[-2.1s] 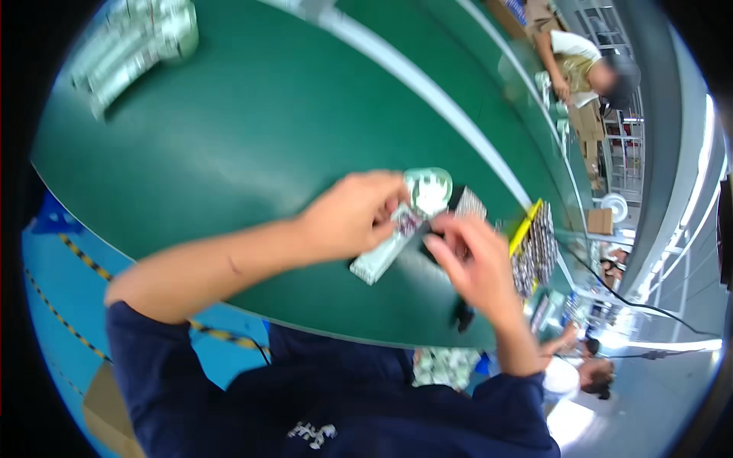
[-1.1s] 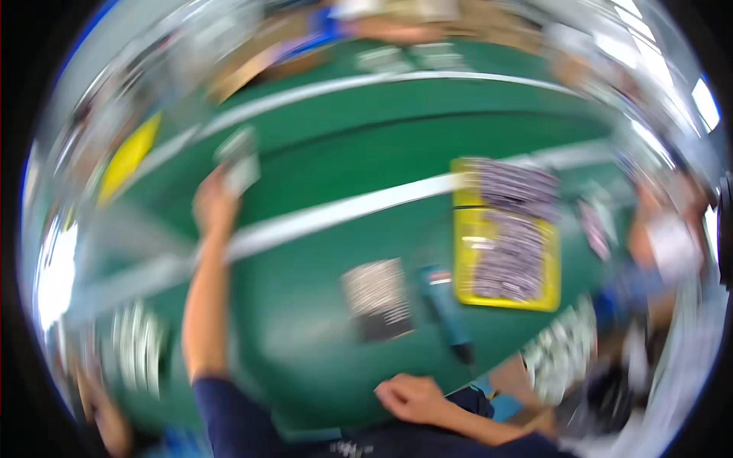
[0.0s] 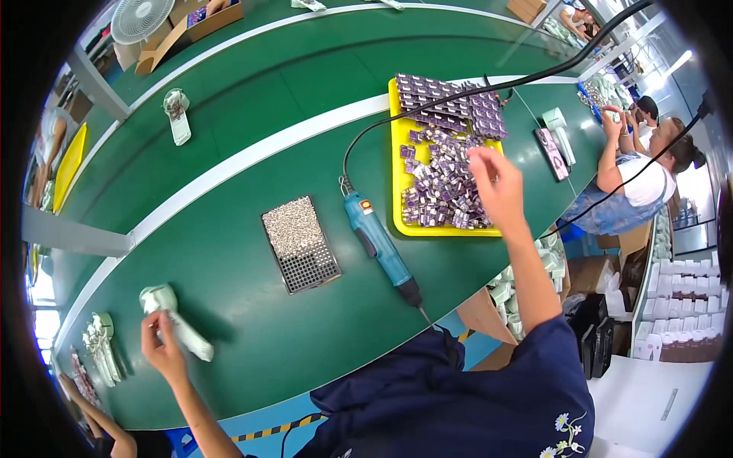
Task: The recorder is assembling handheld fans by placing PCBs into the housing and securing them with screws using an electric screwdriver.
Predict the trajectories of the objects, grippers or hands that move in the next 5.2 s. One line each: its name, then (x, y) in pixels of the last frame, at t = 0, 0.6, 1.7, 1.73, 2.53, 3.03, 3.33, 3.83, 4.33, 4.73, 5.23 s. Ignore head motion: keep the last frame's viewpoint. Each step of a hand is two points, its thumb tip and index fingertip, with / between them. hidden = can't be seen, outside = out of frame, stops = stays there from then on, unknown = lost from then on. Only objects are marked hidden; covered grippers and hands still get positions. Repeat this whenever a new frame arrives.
mint green handheld fan housing: (174, 321) (261, 298) (269, 293) (268, 294) (273, 292) (268, 295) stops
teal electric screwdriver: (380, 246) (380, 246) (380, 246) (380, 246) (380, 246) (379, 232) (416, 231) (369, 253) (359, 241) (318, 298) (277, 315)
left hand: (160, 317)/(160, 314) (259, 298)/(259, 294) (261, 293)/(258, 287) (261, 293)/(257, 287) (277, 304)/(271, 295) stops
right hand: (465, 164)/(462, 159) (422, 138)/(412, 125) (296, 300)/(277, 285) (297, 300)/(277, 285) (297, 300)/(282, 285) (374, 241)/(392, 211) (436, 237)/(448, 172) (441, 304)/(394, 183) (421, 293)/(399, 166) (373, 392)/(275, 245) (319, 392)/(255, 251)

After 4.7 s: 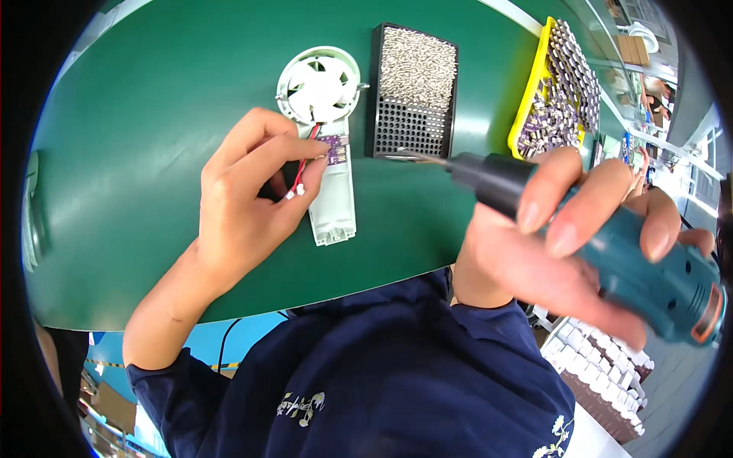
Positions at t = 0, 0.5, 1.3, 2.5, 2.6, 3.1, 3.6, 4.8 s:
mint green handheld fan housing: (328, 144) (340, 143) (342, 140) (354, 144) (357, 143) (378, 135) (378, 124) (375, 124)
teal electric screwdriver: (596, 240) (543, 234) (503, 143) (402, 235) stops
small purple circuit board: (332, 150) (350, 146) (345, 143) (360, 146) (364, 144) (381, 131) (380, 121) (377, 118)
left hand: (310, 162)/(314, 149) (318, 166)/(318, 148) (322, 161)/(325, 142) (325, 163)/(315, 145) (324, 161)/(318, 141) (327, 158)/(314, 138) (325, 156)/(315, 131) (329, 151)/(308, 115)
right hand: (627, 370)/(718, 233) (569, 380)/(702, 202) (484, 143)/(520, 115) (372, 136)/(359, 123) (379, 142)/(365, 131) (382, 153)/(371, 144) (388, 140)/(373, 132) (357, 130)/(338, 122)

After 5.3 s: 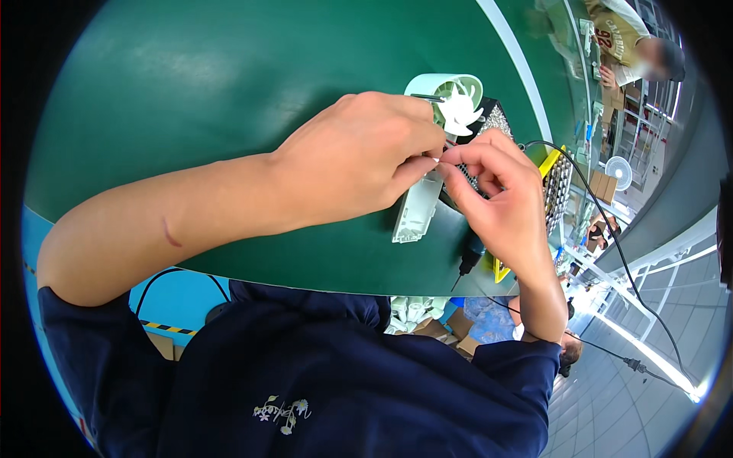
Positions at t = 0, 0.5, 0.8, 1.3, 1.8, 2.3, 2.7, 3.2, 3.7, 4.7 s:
mint green handheld fan housing: (432, 160) (431, 157) (431, 156) (429, 156) (440, 149) outside outside stops
small purple circuit board: (432, 155) (435, 158) (438, 158) (439, 152) (440, 147) outside outside outside hidden hidden
left hand: (426, 163)/(430, 153) (415, 169)/(433, 141) (417, 167)/(427, 136) (415, 163)/(414, 131) (423, 163)/(425, 115) (445, 85)/(428, 74) outside unknown
right hand: (448, 172)/(449, 157) (451, 174)/(464, 165) (462, 173)/(461, 154) (464, 176)/(453, 154) (462, 170)/(459, 151) outside (530, 12)/outside (460, 216)/(460, 205) (476, 234)/(474, 231) (517, 215)/(525, 198)

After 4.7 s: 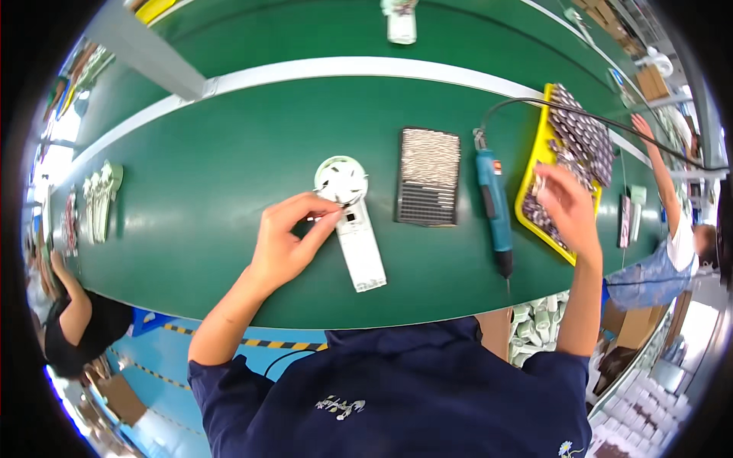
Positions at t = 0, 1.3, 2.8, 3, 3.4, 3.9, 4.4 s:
teal electric screwdriver: (494, 208) (494, 208) (564, 217) (558, 209) (553, 219) (459, 272) (420, 256)
small purple circuit board: (538, 181) (363, 232) (353, 231) (354, 231) (355, 230) (359, 228) (366, 227)
left hand: (333, 217)/(334, 211) (343, 222)/(340, 216) (341, 239)/(336, 231) (340, 240)/(336, 231) (341, 240)/(337, 231) (351, 237)/(345, 230) (357, 238)/(350, 234)
right hand: (537, 194)/(536, 173) (372, 247)/(363, 225) (591, 287)/(587, 172) (584, 274)/(572, 163) (549, 299)/(564, 169) (467, 381)/(475, 215) (432, 361)/(419, 209)

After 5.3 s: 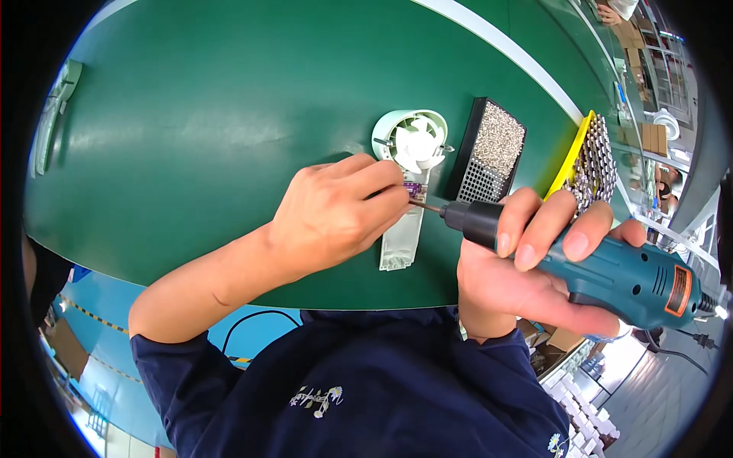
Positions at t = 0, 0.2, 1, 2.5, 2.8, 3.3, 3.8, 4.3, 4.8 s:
mint green handheld fan housing: (405, 189) (412, 189) (420, 196) (474, 235) (466, 221) (403, 204) (378, 207) (378, 207) (362, 233)
teal electric screwdriver: (578, 258) (579, 242) (556, 313) (491, 274) stops
small purple circuit board: (413, 192) (415, 192) (418, 196) (510, 264) (459, 236) (405, 208) (359, 216) (331, 227) (313, 240)
left hand: (398, 202)/(383, 203) (397, 201)/(384, 203) (398, 205)/(392, 197) (398, 197)/(399, 173) (396, 198)/(397, 175) (399, 194)/(396, 177) (398, 200)/(405, 176) (401, 198)/(405, 173) (401, 203)/(400, 167)
right hand: (606, 359)/(647, 226) (621, 327)/(639, 205) (534, 400)/(623, 289) (482, 222)/(495, 197) (415, 188)/(411, 172) (438, 198)/(437, 181) (446, 202)/(442, 196) (458, 208)/(451, 200) (426, 210)/(404, 200)

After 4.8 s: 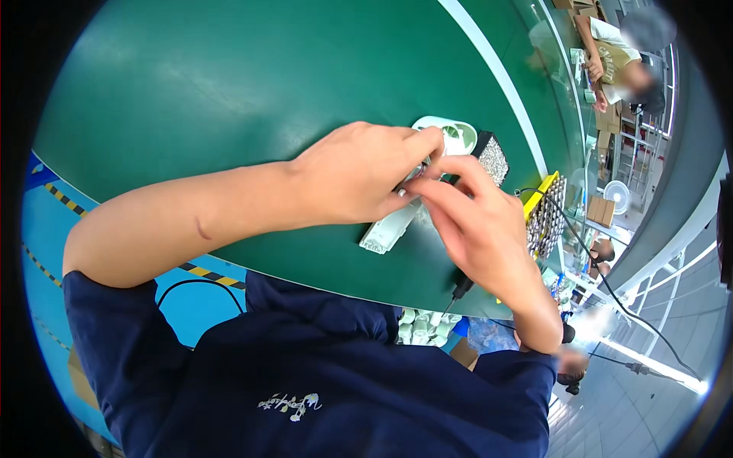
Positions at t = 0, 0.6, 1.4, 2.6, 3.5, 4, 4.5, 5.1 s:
mint green handheld fan housing: (417, 185) (413, 181) (398, 184) (513, 5) (557, 29) stops
mint green handheld fan housing: hidden hidden hidden hidden hidden (206, 46) (158, 60) (314, 154)
small purple circuit board: (416, 178) (417, 178) hidden (516, 3) (562, 30) stops
left hand: (403, 190)/(419, 157) (406, 189)/(420, 158) (406, 188)/(426, 145) (412, 129)/(407, 105) unknown
right hand: (429, 200)/(417, 185) (433, 191)/(432, 180) (451, 203)/(438, 185) (520, 10)/(520, 8) (409, 381)/(404, 372) (375, 307)/(368, 297) (438, 335)/(433, 300) (524, 234)/(527, 230)

